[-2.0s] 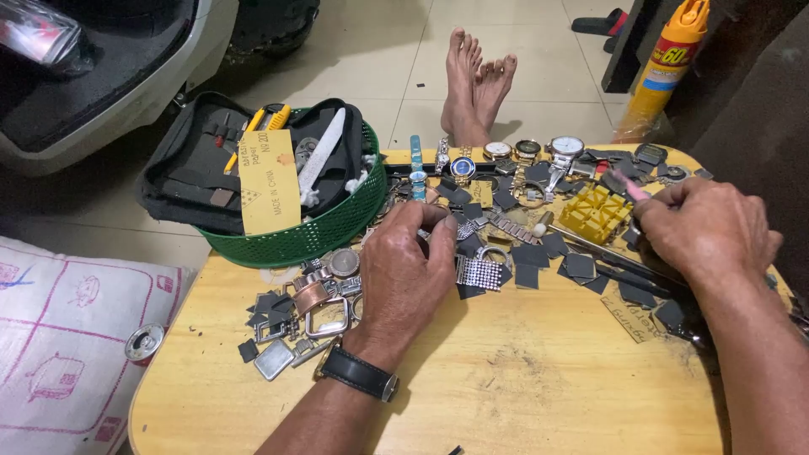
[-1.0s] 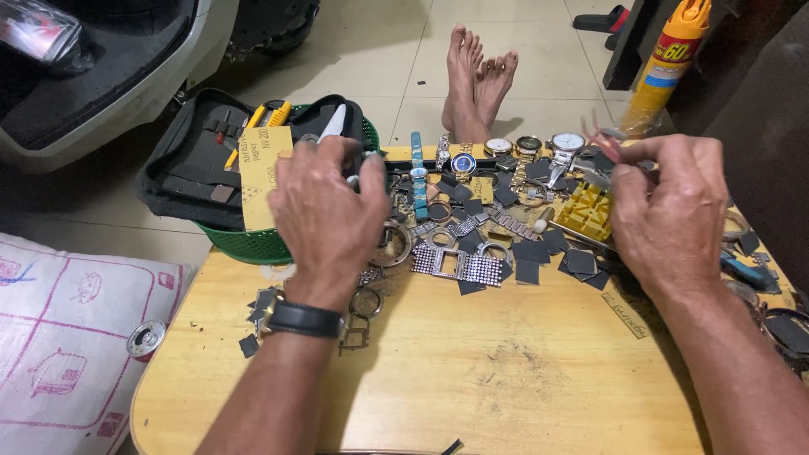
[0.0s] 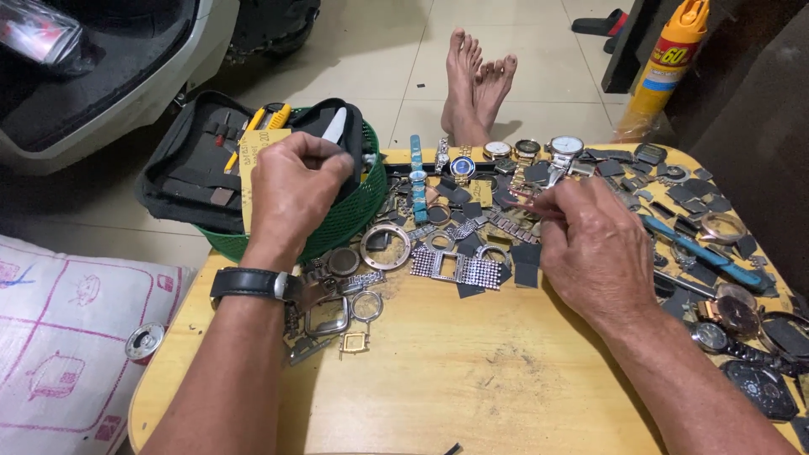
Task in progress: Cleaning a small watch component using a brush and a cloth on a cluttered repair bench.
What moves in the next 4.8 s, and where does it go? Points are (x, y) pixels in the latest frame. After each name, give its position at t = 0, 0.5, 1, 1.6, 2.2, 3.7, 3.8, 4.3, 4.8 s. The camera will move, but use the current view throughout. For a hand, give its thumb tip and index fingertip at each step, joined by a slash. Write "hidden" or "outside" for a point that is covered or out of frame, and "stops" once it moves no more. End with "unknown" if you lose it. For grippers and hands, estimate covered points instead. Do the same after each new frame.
pink tweezers: (521, 201) (517, 210) (527, 200) (517, 221) (508, 226) (507, 230) (507, 229) (460, 189) (353, 183)
left hand: (339, 165)/(339, 154) (339, 169)/(347, 161) (335, 159)/(340, 153) (315, 146)/(328, 145) (333, 172)/(335, 161) (322, 161)/(341, 153) (318, 159)/(337, 146) (299, 149)/(312, 121) (300, 147)/(293, 124)
right hand: (551, 221)/(541, 209) (552, 203)/(547, 214) (548, 210)/(555, 207) (499, 225)/(510, 212) (495, 234)/(502, 220) (496, 237)/(504, 223) (496, 237)/(504, 225) (458, 198)/(454, 184) (382, 174)/(371, 172)

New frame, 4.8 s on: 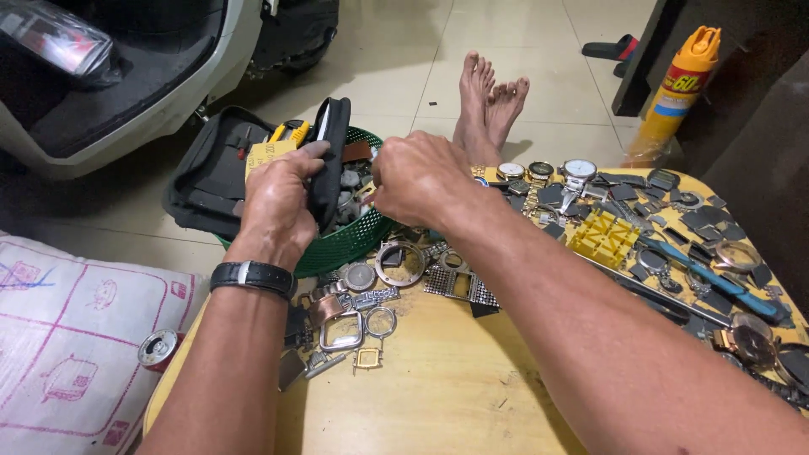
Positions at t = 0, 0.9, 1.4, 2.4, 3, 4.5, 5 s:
pink tweezers: (370, 197) (452, 190) (486, 223) (694, 219) (710, 216) (567, 263) (547, 254)
white cotton wad: hidden (411, 176) (450, 206) (669, 177) (679, 182) (504, 219) (521, 230)
rose-gold watch case: (751, 343) (751, 343) (751, 343) hidden hidden (522, 248) (505, 258)
black zip tool case with tools: (259, 172) (271, 176) stops
left hand: (320, 161)/(314, 139) (344, 176)/(354, 149) (435, 195)/(443, 198) (673, 321)/(648, 317) (723, 366)/(705, 309) (499, 226)/(510, 209) (526, 257)/(516, 210)
right hand: (399, 189)/(388, 187) (458, 202)/(459, 191) (495, 240)/(494, 227) (690, 250)/(711, 241) (718, 255)/(735, 243) (568, 286)/(575, 263) (555, 284)/(563, 271)

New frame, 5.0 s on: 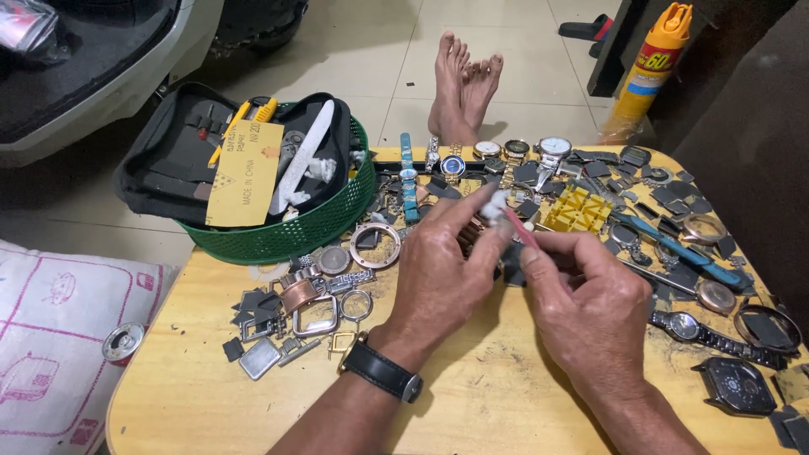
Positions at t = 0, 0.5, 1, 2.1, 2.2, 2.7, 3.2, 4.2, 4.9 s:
pink tweezers: (521, 230) (512, 230) (514, 233) (511, 233) stops
white cotton wad: (496, 206) (486, 212) (489, 209) (485, 208) (484, 210) (485, 207) (475, 208) (486, 207) (487, 213)
rose-gold watch case: (478, 231) (476, 230) (478, 219) (486, 223) (487, 222) (481, 225) (478, 223) (481, 215) (482, 209)
left hand: (500, 232)/(491, 186) (491, 241)/(461, 185) (488, 229)/(482, 191) (477, 222)/(484, 198) (480, 225)/(484, 193) (487, 238)/(474, 190) (477, 226)/(474, 200) (477, 231)/(462, 188) (470, 230)/(457, 189)
right hand: (529, 259)/(536, 246) (523, 255)/(525, 247) (523, 262)/(528, 247) (516, 263)/(520, 246) (520, 261)/(523, 246) (519, 251)/(518, 243) (510, 267)/(515, 248) (515, 260)/(519, 251) (520, 263)/(522, 251)

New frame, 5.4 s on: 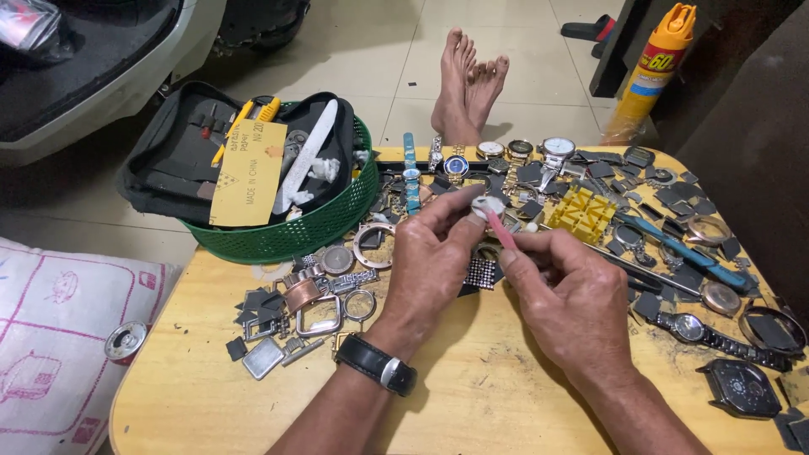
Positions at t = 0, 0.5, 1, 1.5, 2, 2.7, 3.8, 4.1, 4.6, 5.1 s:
left hand: (479, 223)/(483, 187) (466, 219)/(472, 198) (481, 228)/(472, 197) (481, 220)/(476, 187) (470, 224)/(483, 185) (474, 233)/(458, 188) stops

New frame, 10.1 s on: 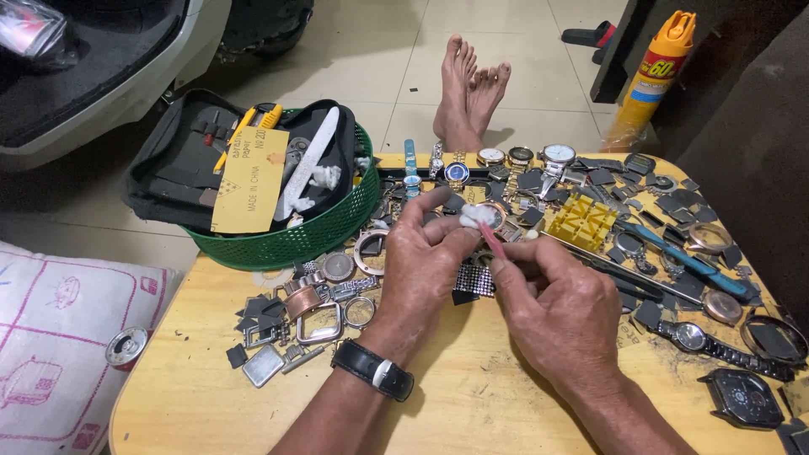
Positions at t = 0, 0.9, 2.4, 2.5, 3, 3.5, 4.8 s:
pink tweezers: (492, 241) (502, 231) (506, 240) (506, 239) (500, 242) (505, 235) (508, 238)
rose-gold watch case: (489, 216) (477, 217) (476, 214) (476, 214) (475, 212) (484, 221) (477, 206)
left hand: (471, 241)/(445, 190) (461, 217)/(464, 199) (465, 236)/(446, 196) (466, 236)/(447, 196) (464, 232)/(445, 196) (479, 241)/(465, 210) (473, 233)/(454, 182)
right hand: (500, 269)/(502, 259) (511, 268)/(514, 256) (514, 273)/(519, 265) (514, 270)/(518, 264) (508, 272)/(512, 264) (512, 269)/(514, 263) (515, 272)/(521, 263)

